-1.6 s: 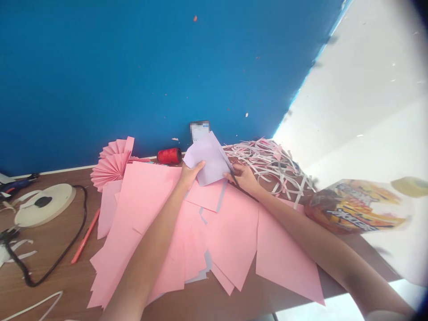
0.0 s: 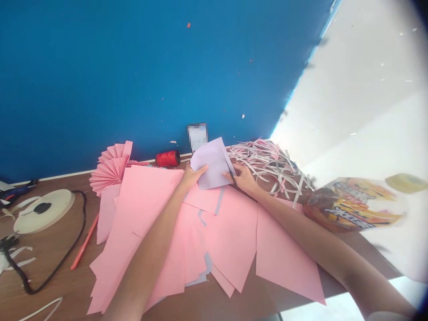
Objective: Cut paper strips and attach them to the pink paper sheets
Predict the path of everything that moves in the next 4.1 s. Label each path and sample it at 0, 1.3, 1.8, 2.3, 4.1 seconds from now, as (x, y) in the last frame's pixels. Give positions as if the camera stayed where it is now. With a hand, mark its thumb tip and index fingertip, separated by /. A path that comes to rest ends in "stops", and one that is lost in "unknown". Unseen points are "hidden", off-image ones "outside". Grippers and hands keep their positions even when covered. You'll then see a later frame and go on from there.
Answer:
lavender paper sheet: (211, 164) (213, 168) (216, 174) (214, 172) hidden
lavender paper strip: hidden hidden hidden (234, 161) (223, 166)
left hand: (208, 166)/(203, 158) (212, 171)/(208, 160) (214, 175)/(212, 165) (213, 173)/(210, 164) unknown

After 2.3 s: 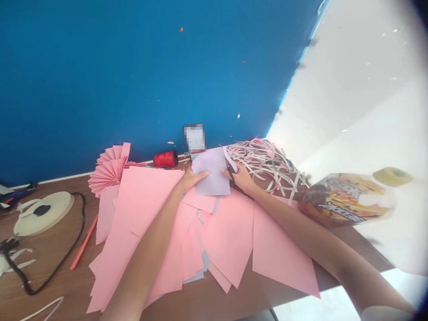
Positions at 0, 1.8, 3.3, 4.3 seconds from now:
lavender paper sheet: (211, 172) hidden (156, 197) (156, 197)
black-handled scissors: (231, 166) (223, 173) (209, 184) (214, 221)
lavender paper strip: (231, 160) (220, 165) (196, 162) (213, 175)
right hand: (223, 171)/(228, 173) (220, 177)/(221, 176) (214, 194)/(212, 181) (220, 191)/(228, 199)

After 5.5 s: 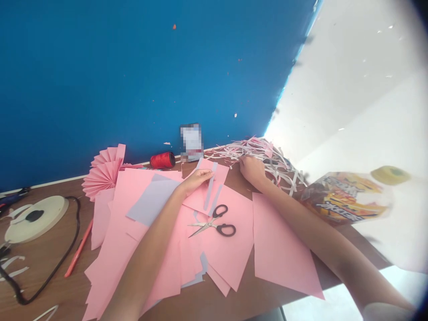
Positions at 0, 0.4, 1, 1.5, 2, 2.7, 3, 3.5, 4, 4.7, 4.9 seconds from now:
right hand: (244, 161)/(241, 162) (240, 167)/(228, 165) (242, 165)/(230, 163) (239, 166)/(229, 165) (239, 166)/(232, 167) (241, 169)/(229, 166) (240, 170)/(230, 167) (239, 169)/(229, 166) (240, 169)/(229, 167) (240, 169)/(227, 164) (239, 169)/(227, 163)

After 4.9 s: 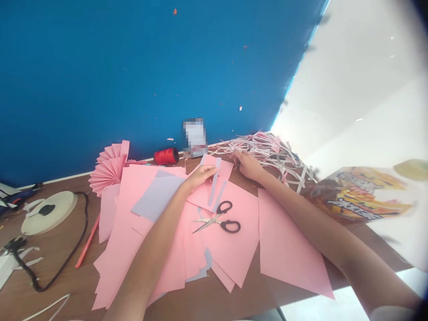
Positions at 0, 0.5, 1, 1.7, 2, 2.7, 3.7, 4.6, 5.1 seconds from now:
right hand: (244, 165)/(231, 159) (246, 163)/(234, 153) (244, 164)/(232, 157) (243, 160)/(236, 157) (242, 163)/(233, 158) (245, 159)/(239, 156) (245, 158)/(243, 154) (247, 157)/(244, 150) (249, 158)/(244, 153)

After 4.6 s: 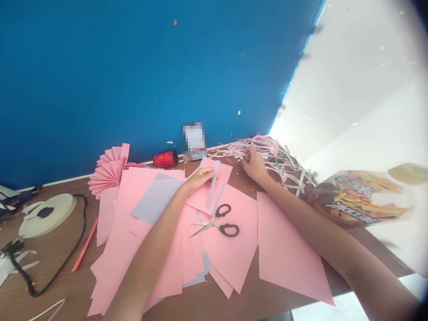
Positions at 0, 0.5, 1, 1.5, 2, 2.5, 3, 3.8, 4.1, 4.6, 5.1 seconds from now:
lavender paper strip: (213, 185) (213, 184) (214, 184) (213, 184) (214, 184) (213, 184) (213, 184) (223, 171) (223, 169) (231, 162) (231, 163)
left hand: (218, 171)/(217, 179) (218, 171)/(218, 179) (217, 172)/(217, 179) (217, 171)/(217, 179) (218, 172)/(218, 179) (218, 172)/(218, 179) (217, 170)/(218, 179) (221, 176)/(216, 183) (222, 176)/(216, 183) (224, 177)/(220, 182) (224, 181)/(220, 180)
right hand: (246, 160)/(243, 153) (248, 161)/(243, 156) (243, 155)/(247, 157) (241, 162)/(239, 157) (240, 167)/(232, 158) (243, 166)/(231, 152) (238, 161)/(240, 161) (231, 157)/(235, 165) (228, 161)/(229, 161) (227, 165)/(228, 155) (227, 172)/(228, 162)

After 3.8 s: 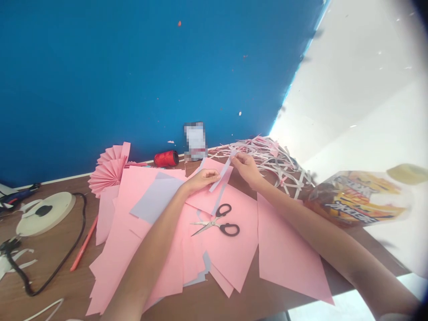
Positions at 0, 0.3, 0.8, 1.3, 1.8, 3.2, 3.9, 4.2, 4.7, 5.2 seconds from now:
lavender paper strip: (224, 170) (224, 169) (232, 162) stops
left hand: (222, 176)/(217, 182) (223, 176)/(216, 182) (224, 176)/(221, 182) (225, 181)/(221, 180) (225, 184)/(222, 181) (224, 182)/(223, 177) (225, 182)/(225, 179) stops
right hand: (232, 157)/(236, 165) (229, 161)/(229, 161) (228, 165)/(229, 155) (228, 172)/(229, 162) (227, 173)/(229, 163) (227, 175)/(228, 163) (229, 172)/(232, 162) (230, 172)/(233, 161) (232, 168)/(233, 159) (232, 166)/(233, 163)

